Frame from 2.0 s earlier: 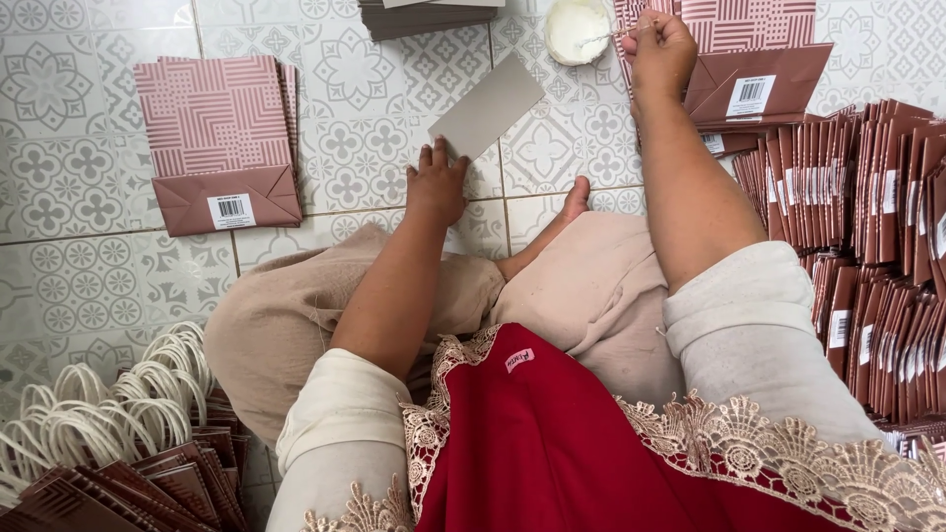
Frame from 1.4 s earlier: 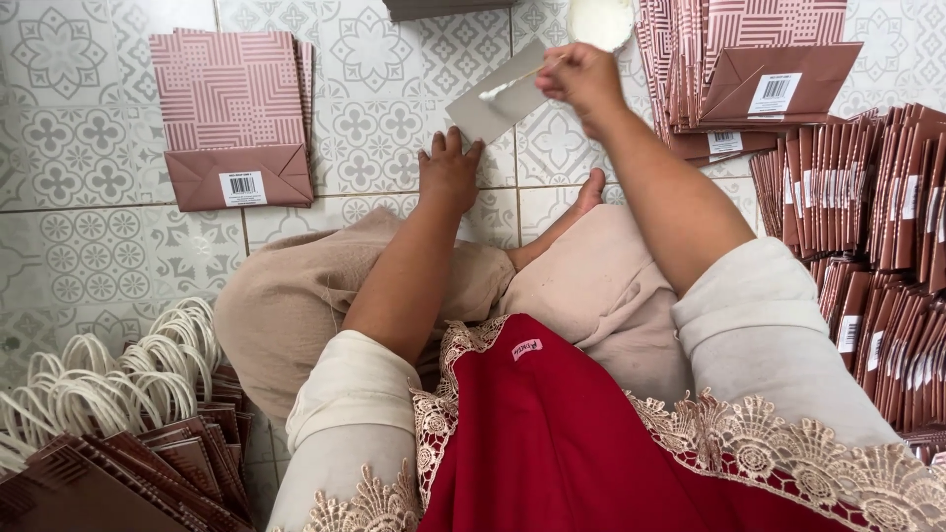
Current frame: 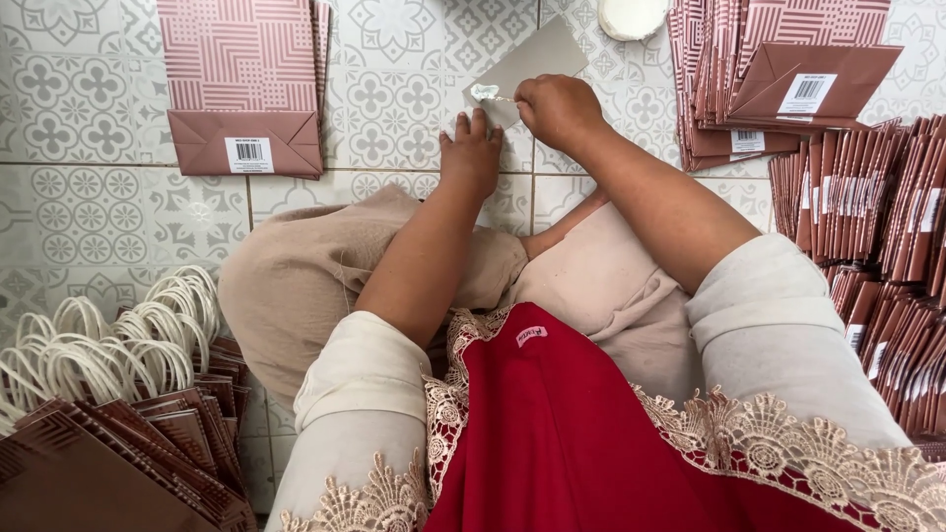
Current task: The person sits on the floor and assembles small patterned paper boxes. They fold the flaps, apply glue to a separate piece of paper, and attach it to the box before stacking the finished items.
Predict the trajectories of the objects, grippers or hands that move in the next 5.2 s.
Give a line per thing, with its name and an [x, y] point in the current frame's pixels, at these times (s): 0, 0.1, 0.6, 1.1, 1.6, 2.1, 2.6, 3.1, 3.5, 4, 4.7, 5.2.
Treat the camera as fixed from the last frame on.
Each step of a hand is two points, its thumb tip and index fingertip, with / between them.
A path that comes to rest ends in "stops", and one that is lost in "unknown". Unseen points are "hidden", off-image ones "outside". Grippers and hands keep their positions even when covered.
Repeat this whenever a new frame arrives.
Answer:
small white glue brush: [503, 98] [505, 93] [580, 46] [580, 42] [529, 77] [511, 99] [527, 121] [600, 73] [567, 101] [532, 127] [592, 56] [595, 67]
right hand: [523, 100]/[522, 101] [527, 95]/[526, 97] [607, 52]/[600, 58] [594, 47]/[594, 45] [549, 80]/[548, 78] [535, 99]/[533, 100] [564, 122]/[555, 125] [630, 92]/[617, 88] [594, 121]/[586, 116] [563, 138]/[557, 137] [619, 72]/[610, 68] [627, 88]/[614, 81]

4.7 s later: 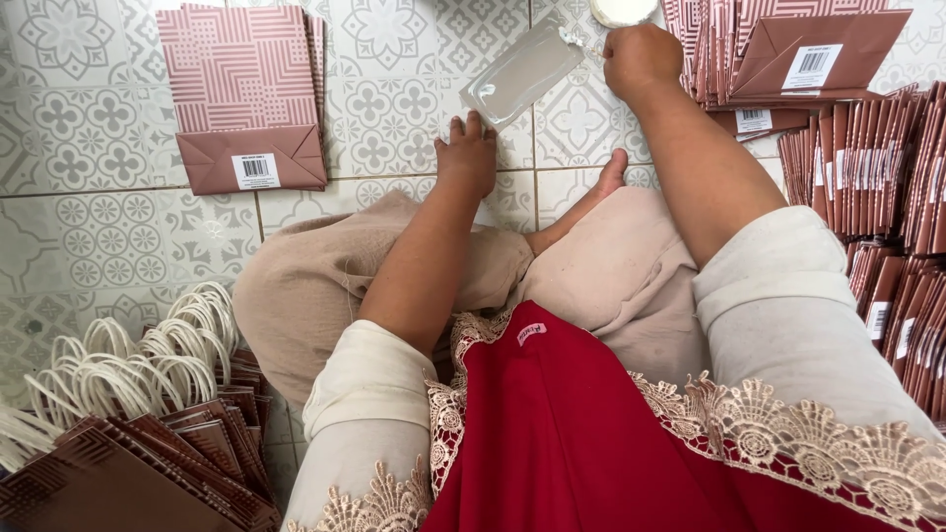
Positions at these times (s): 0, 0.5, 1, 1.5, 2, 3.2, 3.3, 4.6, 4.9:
small white glue brush: [588, 47] [592, 59] [518, 93] [581, 61] [517, 85] [510, 121] [520, 120] [580, 64] [558, 91]
right hand: [618, 61]/[608, 58] [626, 77]/[613, 71] [552, 103]/[544, 103] [612, 78]/[600, 74] [546, 96]/[545, 96] [539, 130]/[533, 127] [548, 129]/[543, 128] [611, 93]/[595, 91] [586, 112]/[576, 112]

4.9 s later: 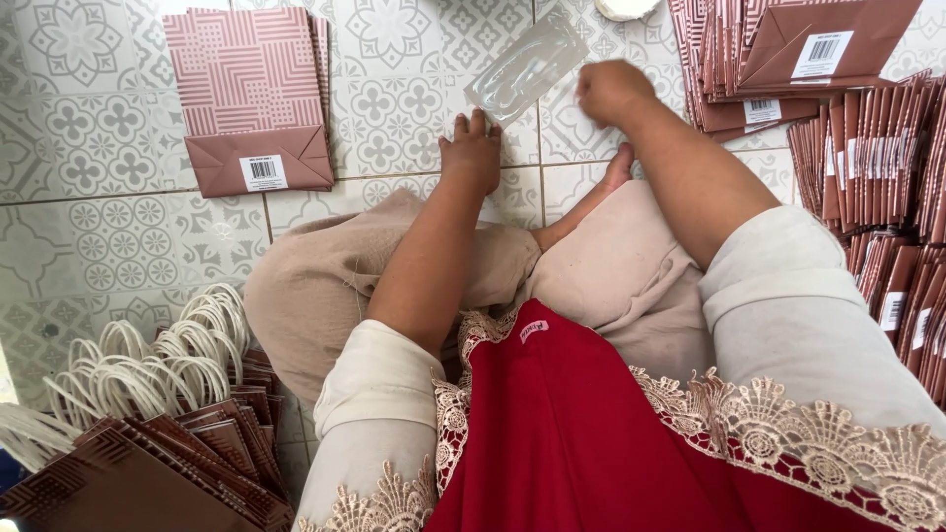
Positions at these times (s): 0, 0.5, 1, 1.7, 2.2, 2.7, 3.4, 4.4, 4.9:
grey cardboard rectangle: [526, 68] [525, 69] [528, 66] [529, 67] [526, 69] [525, 70] [524, 70] [555, 82] [618, 66]
small white glue brush: [562, 83] [511, 115] [506, 103] [518, 101] [537, 92] [527, 126] [579, 87] hidden hidden
left hand: [477, 178]/[494, 124] [479, 174]/[493, 124] [482, 173]/[494, 125] [477, 175]/[495, 125] [477, 175]/[494, 125] [477, 172]/[495, 125] [473, 171]/[494, 125] [545, 202]/[555, 181] [463, 112]/[450, 65]
right hand: [590, 104]/[580, 104] [551, 124]/[540, 127] [537, 118]/[532, 114] [563, 112]/[551, 112] [575, 105]/[563, 104] [559, 133]/[555, 132] [601, 102]/[591, 100] [525, 132]/[515, 111] [530, 131]/[522, 116]

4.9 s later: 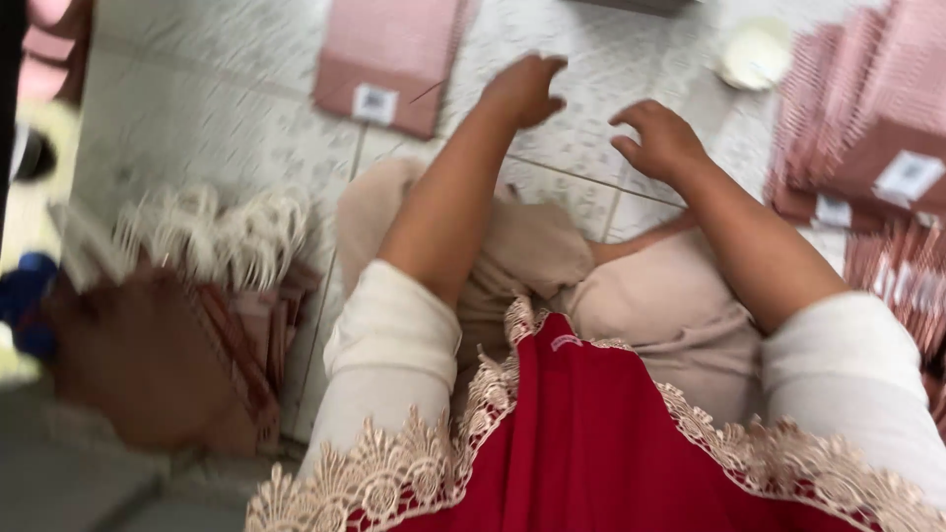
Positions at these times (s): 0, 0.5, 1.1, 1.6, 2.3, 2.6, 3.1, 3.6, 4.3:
pink patterned paper bag: [390, 52] [363, 69] [374, 66] outside [689, 48] [601, 132] [651, 49] [619, 53] [611, 66]
left hand: [559, 105]/[559, 61] [326, 68]/[286, 64] [318, 62]/[327, 68] [487, 11]/[472, 21] [567, 117]/[572, 90] [497, 70]/[502, 49] [560, 97]/[537, 91] [573, 113]/[513, 76] [553, 114]/[540, 57]
right hand: [615, 139]/[610, 124] [413, 114]/[412, 111] [429, 96]/[430, 97] [633, 8]/[628, 26] [743, 62]/[725, 69] [692, 100]/[693, 76] [713, 74]/[705, 100] [671, 91]/[712, 72] [662, 121]/[671, 85]

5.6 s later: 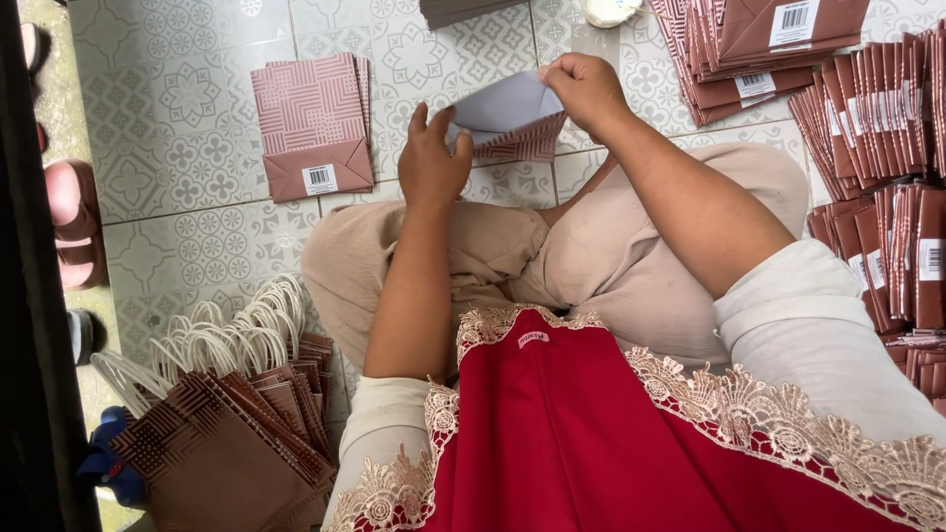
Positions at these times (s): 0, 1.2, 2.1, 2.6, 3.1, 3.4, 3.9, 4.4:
pink patterned paper bag: [503, 118] [509, 89] [497, 111] [504, 123] [517, 131] [509, 125] [513, 111] [510, 111]
left hand: [460, 135]/[454, 112] [488, 156]/[514, 117] [416, 157]/[444, 85] [420, 161]/[452, 89] [426, 162]/[447, 88] [425, 162]/[442, 82] [472, 126]/[433, 69] [464, 120]/[428, 67]
right hand: [543, 72]/[555, 90] [472, 133]/[473, 127] [463, 112]/[477, 111] [465, 86]/[485, 98] [471, 108]/[463, 112] [638, 6]/[636, 24] [578, 106]/[623, 88] [586, 104]/[608, 82]

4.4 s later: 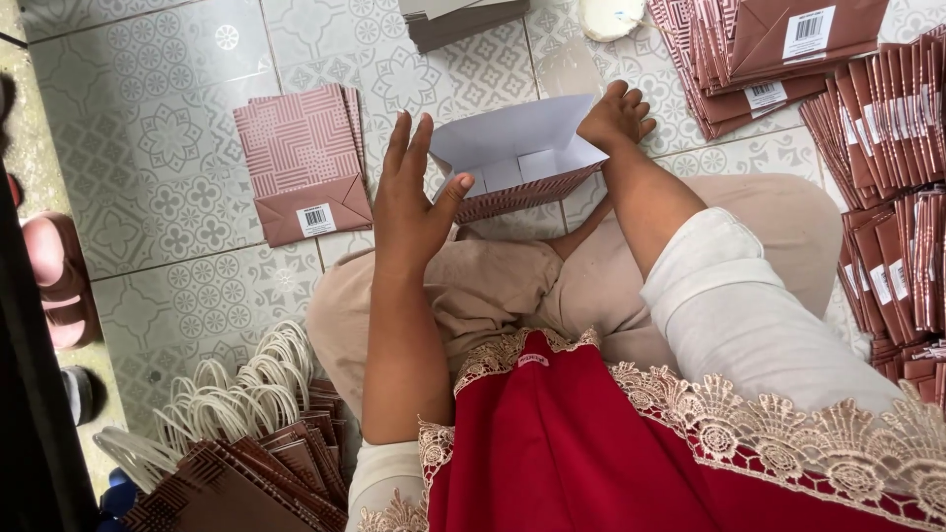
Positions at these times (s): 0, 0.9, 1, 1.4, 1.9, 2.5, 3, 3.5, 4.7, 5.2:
grey cardboard rectangle: [571, 78] [597, 22] [575, 42] [508, 136] [519, 171] hidden hidden [568, 123] hidden hidden
pink patterned paper bag: [517, 158] [514, 167] [514, 173] [483, 172] [447, 170] [447, 170] [495, 178] [495, 163] [537, 205] [550, 197]
left hand: [468, 173]/[426, 118] [466, 174]/[422, 124] [476, 182]/[420, 128] [543, 237]/[411, 137] [550, 257]/[474, 138] [496, 181]/[480, 145] [464, 199]/[450, 153] [467, 218]/[431, 141] [487, 247]/[462, 181] [489, 251]/[478, 178]
right hand: [589, 123]/[610, 98] outside/[664, 27] [631, 23]/[647, 46] [534, 200]/[543, 199] [578, 225]/[556, 103] unknown

